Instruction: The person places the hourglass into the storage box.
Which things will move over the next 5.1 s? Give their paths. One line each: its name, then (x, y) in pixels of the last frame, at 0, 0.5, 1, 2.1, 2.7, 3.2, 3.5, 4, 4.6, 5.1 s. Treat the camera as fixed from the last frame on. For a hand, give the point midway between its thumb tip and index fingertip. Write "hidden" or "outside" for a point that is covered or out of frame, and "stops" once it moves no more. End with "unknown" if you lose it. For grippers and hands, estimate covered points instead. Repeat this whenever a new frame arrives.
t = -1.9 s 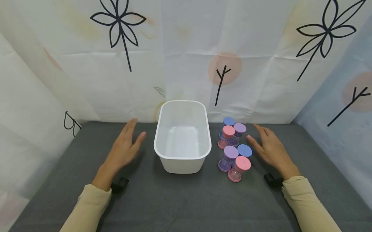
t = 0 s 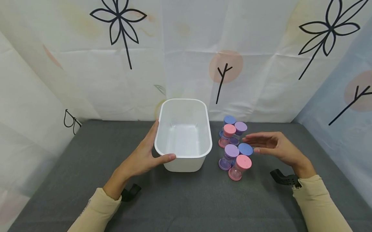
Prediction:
blue hourglass: (244, 152) (244, 152) (244, 152) (252, 142) (225, 107) (185, 100) (175, 101) (174, 109) (176, 117) (175, 120)
right hand: (251, 145) (246, 150) (243, 151) (253, 137) (225, 98) (180, 89) (170, 90) (169, 100) (168, 111) (170, 114)

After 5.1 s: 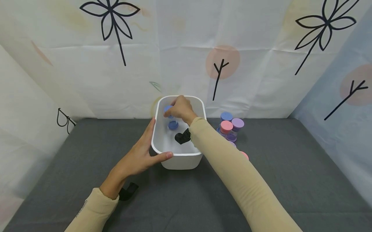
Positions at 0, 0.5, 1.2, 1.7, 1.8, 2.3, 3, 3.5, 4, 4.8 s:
pink hourglass: (245, 157) (245, 157) (245, 157) (245, 157) (245, 157) (245, 157) (245, 157) (237, 164) (244, 161) (226, 128)
right hand: (166, 112) (167, 111) (167, 101) (191, 100) (200, 102) (226, 129) (238, 155) (237, 160) (245, 157) (228, 121)

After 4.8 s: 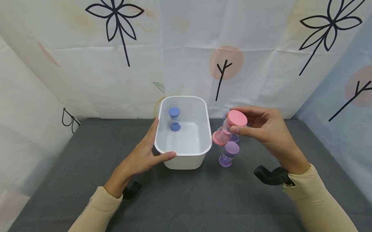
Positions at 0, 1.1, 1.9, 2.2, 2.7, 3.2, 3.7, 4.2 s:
pink hourglass: (228, 128) (171, 102) (174, 119) (173, 124) (173, 130) stops
right hand: (231, 122) (167, 90) (167, 111) (166, 120) (168, 125) (169, 125) (170, 123) (168, 118)

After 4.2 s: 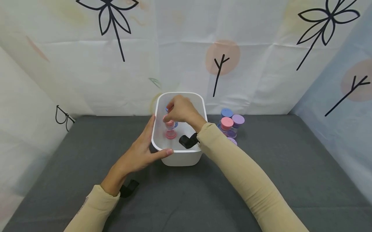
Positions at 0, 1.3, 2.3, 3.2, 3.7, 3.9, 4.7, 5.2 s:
purple hourglass: (232, 142) (232, 142) (226, 150) (225, 146) (227, 136) (228, 133) (196, 119) (169, 127)
right hand: (165, 115) (212, 123) (227, 146) (227, 143) (232, 131) (234, 128) (197, 112) (164, 119)

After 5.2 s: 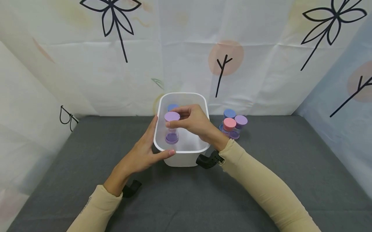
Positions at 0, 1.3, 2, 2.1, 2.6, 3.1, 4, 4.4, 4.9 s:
purple hourglass: (171, 128) (174, 135) (172, 136) stops
right hand: (167, 120) (167, 132) (166, 132) (167, 131) (174, 124) (200, 122) (241, 110) (238, 119) (237, 120)

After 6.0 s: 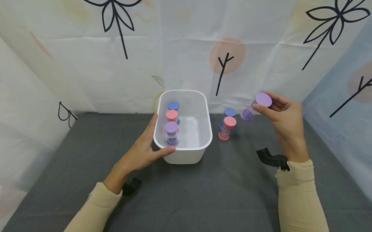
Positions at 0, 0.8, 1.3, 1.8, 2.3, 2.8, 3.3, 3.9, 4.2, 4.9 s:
purple hourglass: (255, 107) (215, 117) (191, 133) (189, 137) (174, 141) (170, 142) stops
right hand: (258, 99) (218, 112) (189, 130) (180, 136) (167, 143) (164, 144) (165, 143) (166, 132) (177, 129) (190, 123)

